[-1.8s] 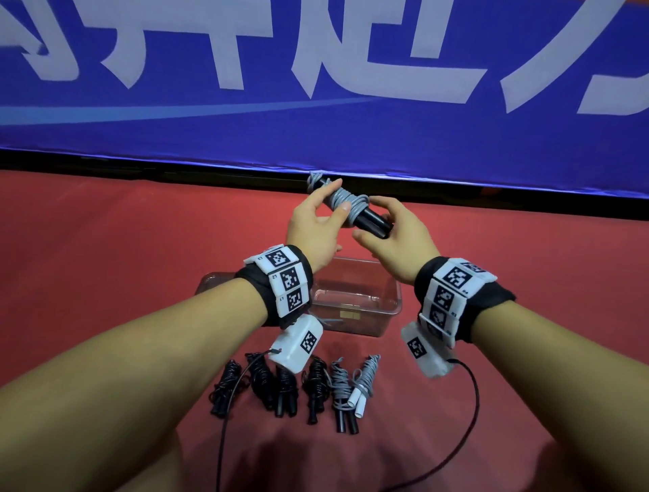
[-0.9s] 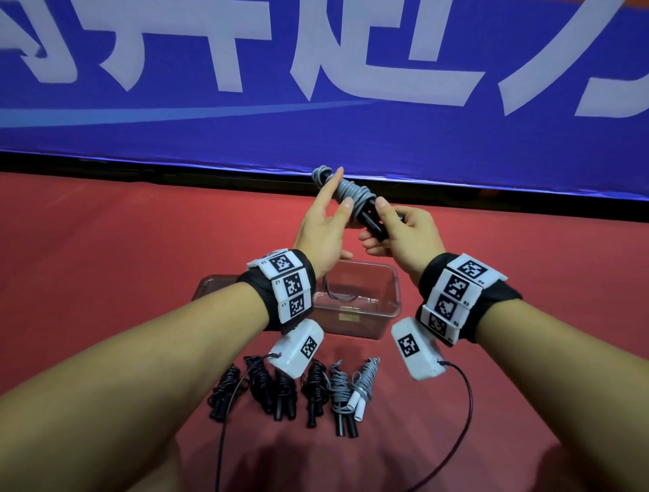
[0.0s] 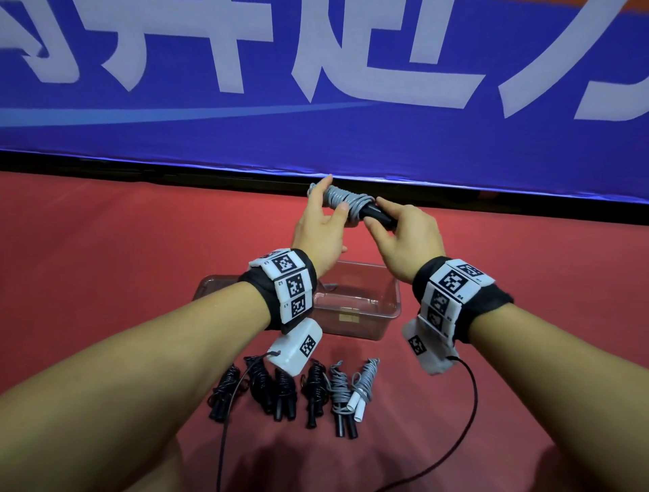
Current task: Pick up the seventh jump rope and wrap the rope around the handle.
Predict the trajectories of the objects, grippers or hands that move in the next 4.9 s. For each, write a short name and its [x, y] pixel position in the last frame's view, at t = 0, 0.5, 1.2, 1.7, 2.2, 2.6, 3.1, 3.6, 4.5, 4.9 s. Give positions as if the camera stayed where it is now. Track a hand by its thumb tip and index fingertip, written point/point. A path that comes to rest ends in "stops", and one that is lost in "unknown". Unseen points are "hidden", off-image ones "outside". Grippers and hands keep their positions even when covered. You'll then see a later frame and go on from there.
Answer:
gray jump rope with black handles: [354, 205] [353, 200] [344, 203] [353, 197] [351, 202] [358, 201] [350, 201] [360, 200] [368, 209] [361, 211]
left hand: [343, 204]/[331, 175] [344, 197]/[307, 166] [346, 194]/[319, 162] [338, 194]/[310, 168] [346, 191]/[325, 186] [351, 196]/[324, 182] [349, 191]/[329, 187] [350, 199]/[343, 194] [368, 218]/[362, 219] [369, 223]/[348, 209]
right hand: [366, 217]/[374, 195] [374, 203]/[365, 210] [361, 227]/[369, 190] [365, 210]/[368, 215] [373, 207]/[365, 229] [378, 208]/[371, 212] [369, 207]/[370, 208] [364, 217]/[372, 194] [384, 204]/[372, 203] [365, 207]/[365, 206]

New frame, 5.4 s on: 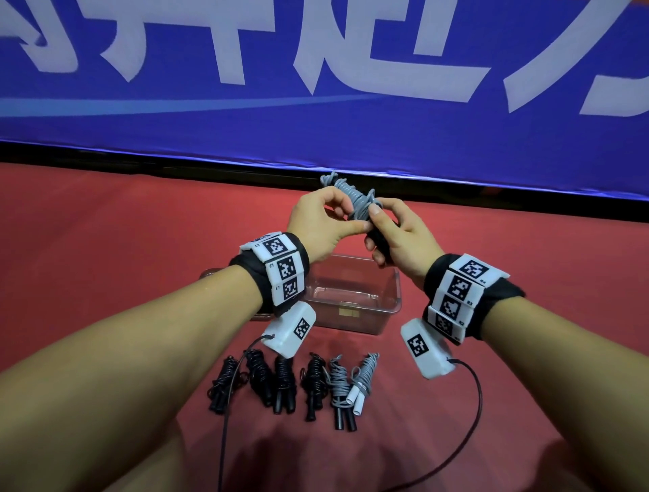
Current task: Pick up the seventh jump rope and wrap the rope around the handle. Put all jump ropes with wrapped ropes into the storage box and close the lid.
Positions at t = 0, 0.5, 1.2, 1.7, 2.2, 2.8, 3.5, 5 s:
gray jump rope with black handles: [361, 208] [367, 210] [377, 210] [371, 216] [362, 219] [361, 225] [349, 274] [369, 323]
gray jump rope with white handles: [362, 382] [362, 382] [362, 382] [362, 382] [362, 382] [362, 382] [362, 382] [350, 342]
left hand: [370, 225]/[350, 215] [361, 219]/[354, 217] [368, 219]/[362, 210] [358, 211]/[355, 213] [350, 222]/[350, 226] [340, 213]/[343, 216] [336, 265]/[340, 262] [355, 335]/[350, 328]
right hand: [371, 205]/[365, 204] [371, 209]/[370, 199] [374, 208]/[384, 202] [372, 208]/[378, 208] [362, 221]/[369, 210] [364, 227]/[363, 210] [335, 284]/[354, 267] [366, 328]/[359, 316]

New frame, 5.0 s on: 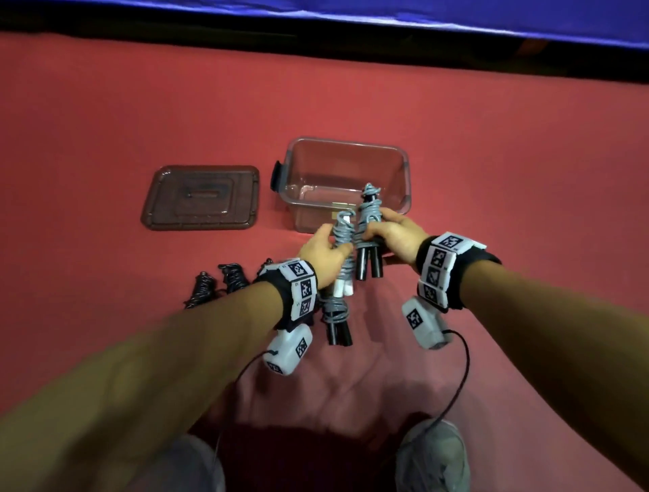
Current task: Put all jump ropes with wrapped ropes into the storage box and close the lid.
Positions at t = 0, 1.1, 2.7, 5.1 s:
gray jump rope with black handles: [369, 229] [337, 188] [333, 193] [333, 193]
gray jump rope with white handles: [345, 254] [322, 185] [314, 193] [314, 193]
left hand: [351, 243]/[344, 235] [317, 182]/[313, 190] [311, 273]/[305, 277] [292, 170]/[300, 172]
right hand: [366, 236]/[357, 221] [332, 191]/[339, 193] [316, 305]/[323, 290] [303, 174]/[302, 175]

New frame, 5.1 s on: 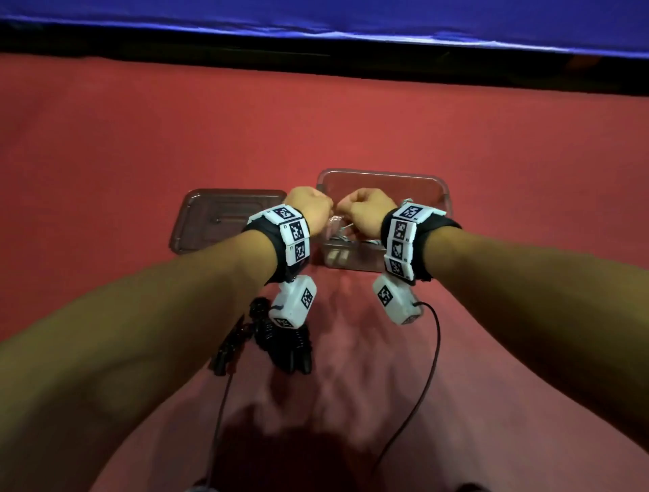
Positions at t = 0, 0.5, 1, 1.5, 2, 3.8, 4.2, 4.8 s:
black jump rope: [298, 347] [287, 337] [295, 323] [307, 259] [393, 205] [354, 223] stops
black jump rope: [268, 331] [258, 337] [265, 328] [277, 255] [349, 202] [340, 213] stops
black jump rope: [229, 346] [229, 346] [229, 346] [229, 346] [229, 346] hidden [255, 215] [372, 211]
left hand: [327, 205]/[337, 209] [267, 303]/[258, 320] [279, 310]/[267, 317] [286, 239]/[273, 228] [355, 178]/[344, 183] unknown
right hand: [340, 210]/[339, 212] [283, 321]/[287, 315] [287, 327]/[297, 295] [294, 249]/[297, 244] [383, 191]/[395, 187] [250, 271]/[249, 274] [276, 193]/[284, 181] [367, 197]/[376, 199]

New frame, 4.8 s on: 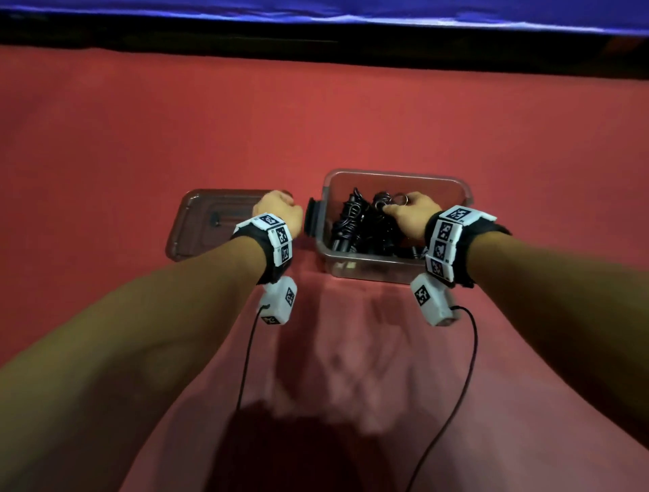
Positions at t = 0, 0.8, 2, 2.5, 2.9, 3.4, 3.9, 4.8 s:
black jump rope: [385, 223] [380, 267] [380, 267] [380, 267] [380, 267] hidden hidden hidden
translucent storage box lid: [223, 222] [241, 233] [219, 204] [280, 118] [360, 176] [391, 237] [388, 243] [381, 232]
left hand: [294, 207]/[297, 205] [279, 278]/[278, 272] [250, 213]/[245, 213] [201, 91]/[209, 100] [283, 181]/[293, 208] [320, 245]/[302, 259] [315, 247]/[295, 243] [312, 222]/[302, 214]
right hand: [380, 203]/[389, 204] [330, 245]/[340, 258] [314, 244]/[311, 250] [353, 172]/[365, 179] [438, 194]/[431, 208] [462, 257]/[479, 255] [451, 267]/[466, 264] [432, 247]/[453, 251]

